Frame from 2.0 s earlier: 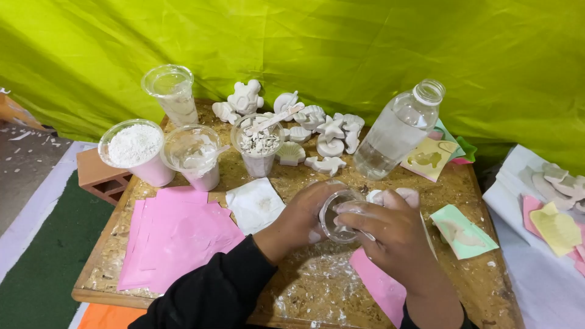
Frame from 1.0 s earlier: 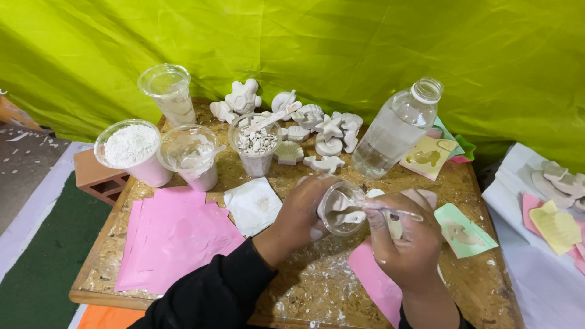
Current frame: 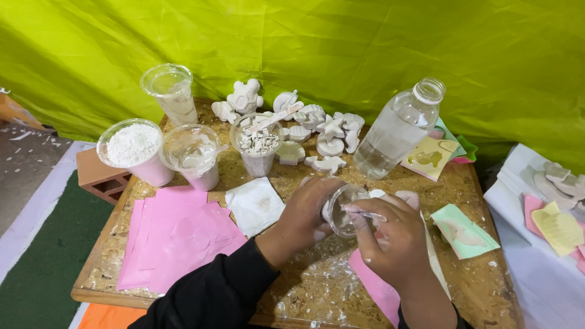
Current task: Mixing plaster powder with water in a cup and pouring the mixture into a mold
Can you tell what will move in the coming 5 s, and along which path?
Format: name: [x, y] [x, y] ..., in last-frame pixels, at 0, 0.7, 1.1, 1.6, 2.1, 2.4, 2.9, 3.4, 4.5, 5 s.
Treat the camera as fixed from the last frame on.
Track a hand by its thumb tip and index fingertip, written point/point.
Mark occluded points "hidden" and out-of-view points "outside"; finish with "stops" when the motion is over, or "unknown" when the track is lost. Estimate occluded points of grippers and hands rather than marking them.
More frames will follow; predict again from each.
clear plastic mixing cup of wet plaster: [346, 210] [346, 214] [344, 212] [347, 210] [348, 210] [347, 210] [348, 214] [349, 214] [329, 191] [320, 183]
plaster-coated spoon: [364, 215] [372, 230] [367, 222] [362, 228] [364, 222] [369, 218] [374, 235] [369, 226] [354, 195] [345, 184]
yellow silicone mold: [429, 158] [429, 158] [429, 158] [429, 158] [429, 158] [429, 158] [429, 158] [429, 158] [432, 156] [442, 160]
left hand: [339, 216]/[344, 186] [326, 220]/[344, 187] [330, 217]/[344, 187] [332, 217]/[345, 185] [342, 216]/[346, 186] [343, 214]/[345, 187] [342, 221]/[349, 188] [346, 220]/[350, 190] [342, 213]/[332, 174] [341, 202]/[322, 163]
right hand: [356, 213]/[349, 209] [373, 220]/[357, 218] [358, 215]/[352, 216] [360, 223]/[347, 220] [365, 215]/[348, 211] [362, 216]/[358, 215] [369, 223]/[353, 223] [367, 214]/[352, 213] [437, 170]/[447, 171] [466, 166]/[466, 164]

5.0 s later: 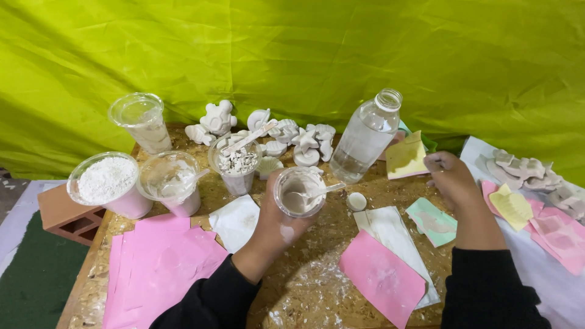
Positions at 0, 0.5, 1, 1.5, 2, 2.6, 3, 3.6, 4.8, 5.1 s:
clear plastic mixing cup of wet plaster: [300, 193] [302, 199] [317, 217] [319, 225] [323, 231] [319, 233] [319, 230] [325, 228] [329, 236] [333, 236]
plaster-coated spoon: [323, 191] [326, 200] [344, 227] [337, 234] [343, 240] [341, 239] [340, 234] [338, 240] [343, 242] [347, 243]
yellow silicone mold: [407, 157] [339, 244] [315, 262] stops
left hand: [321, 208]/[300, 174] [318, 215]/[301, 172] [318, 222]/[322, 199] [314, 226]/[327, 205] [318, 231]/[326, 211] [284, 214]/[326, 208] [290, 220]/[321, 208] [321, 251]/[330, 210] [323, 248]/[336, 217] [328, 243]/[334, 215]
right hand: [428, 161]/[428, 159] [353, 223]/[351, 217] [363, 251]/[370, 214] [349, 247]/[338, 245] [346, 248]/[336, 242] [346, 245]/[337, 243] [359, 246]/[350, 241] [354, 254]/[340, 253] [348, 253]/[348, 251] [351, 249]/[355, 236]

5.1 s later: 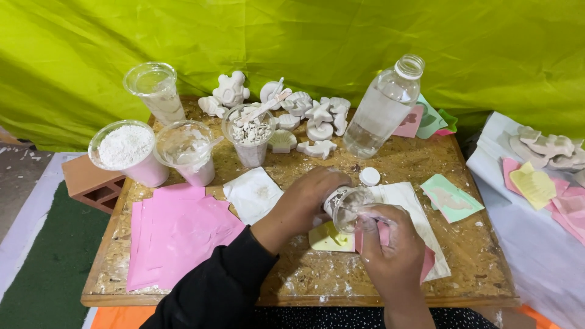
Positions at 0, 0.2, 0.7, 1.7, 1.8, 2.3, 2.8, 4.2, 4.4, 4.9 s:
clear plastic mixing cup of wet plaster: [348, 208] [346, 208] [343, 206] [333, 200] [333, 201] [332, 202] [332, 199] [335, 199] stops
left hand: [343, 216]/[351, 188] [335, 218]/[349, 187] [324, 217]/[345, 186] [310, 200]/[339, 179] [298, 201]/[339, 184] [298, 191]/[347, 183] [308, 187]/[344, 181] [312, 187]/[342, 182] [316, 186]/[343, 182] [318, 186]/[344, 181]
right hand: [368, 221]/[373, 208] [377, 216]/[380, 207] [365, 215]/[362, 208] [359, 216]/[353, 214] [361, 221]/[357, 211] [363, 226]/[359, 212] [365, 231]/[361, 221] [366, 235]/[363, 226] [368, 236]/[363, 226] [370, 238]/[367, 229]

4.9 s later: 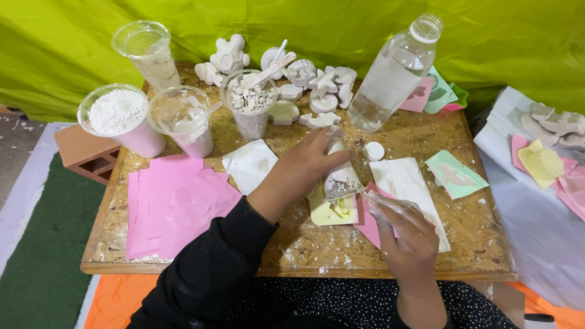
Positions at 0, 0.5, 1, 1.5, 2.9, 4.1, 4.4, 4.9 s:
clear plastic mixing cup of wet plaster: [340, 174] [341, 174] [342, 176] [341, 176] [344, 174] [335, 159] stops
plaster-coated spoon: [367, 196] [367, 196] [371, 200] [374, 209] [367, 202] [381, 216] [359, 212] [360, 215]
left hand: [321, 159]/[349, 154] [326, 159]/[350, 154] [325, 156]/[351, 154] [323, 156]/[351, 152] [321, 158]/[348, 150] [307, 168]/[334, 136] stops
right hand: [373, 212]/[371, 203] [376, 212]/[373, 204] [380, 219]/[379, 212] [388, 228]/[386, 227] [374, 212]/[367, 210] [403, 230]/[404, 226] [372, 223]/[366, 219] [370, 224]/[365, 221]

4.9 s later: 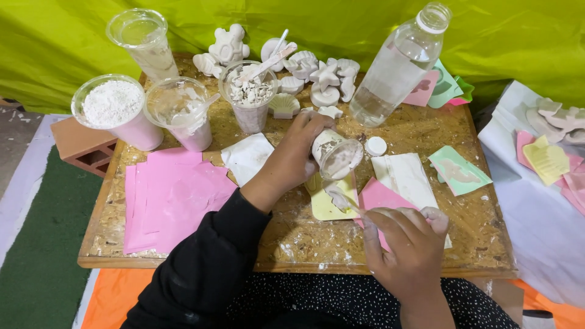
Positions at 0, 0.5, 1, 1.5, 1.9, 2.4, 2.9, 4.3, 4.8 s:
clear plastic mixing cup of wet plaster: [335, 154] [338, 156] [338, 156] [337, 155] [337, 155] [335, 156] [341, 171] stops
plaster-coated spoon: [360, 211] [366, 209] [362, 201] [359, 203] [356, 207] [403, 207] [368, 195] [374, 206] [376, 204]
left hand: [304, 162]/[335, 131] [306, 164]/[336, 133] [309, 163]/[337, 131] [309, 162]/[335, 131] [307, 164]/[336, 129] [313, 162]/[335, 131] [305, 171]/[350, 151] [311, 148]/[345, 141] [308, 148]/[346, 141]
right hand: [370, 221]/[365, 217] [378, 218]/[370, 210] [376, 204]/[369, 198] [373, 205]/[366, 199] [370, 214]/[356, 199] [430, 214]/[439, 203] [385, 199]/[363, 196] [404, 228]/[388, 225] [399, 224]/[389, 221]

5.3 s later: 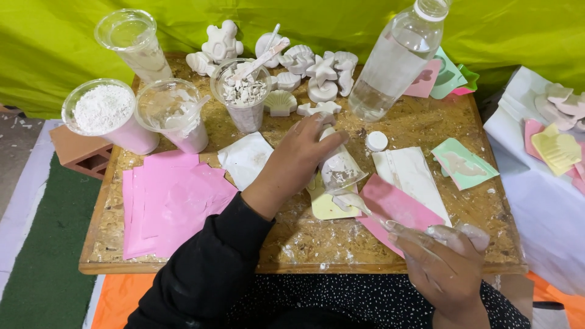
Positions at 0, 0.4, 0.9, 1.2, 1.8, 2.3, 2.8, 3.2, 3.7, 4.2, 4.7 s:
clear plastic mixing cup of wet plaster: [339, 164] [334, 161] [329, 146] [330, 145] [330, 144] [332, 147] stops
plaster-coated spoon: [382, 221] [395, 215] [366, 212] [364, 209] [365, 210] [365, 215] [361, 210] [353, 206] stops
left hand: [310, 147]/[342, 136] [296, 149]/[338, 133] [307, 154]/[323, 118] [300, 155]/[324, 117] [301, 155]/[324, 118] [306, 157]/[326, 117] stops
right hand: [410, 241]/[396, 237] [420, 231]/[411, 231] [386, 223]/[377, 219] [384, 223]/[374, 221] [386, 224]/[376, 220] [386, 226]/[379, 214] [387, 227]/[370, 211] [378, 221]/[354, 198] [373, 221]/[351, 198] [370, 221]/[353, 197] [364, 218]/[346, 199]

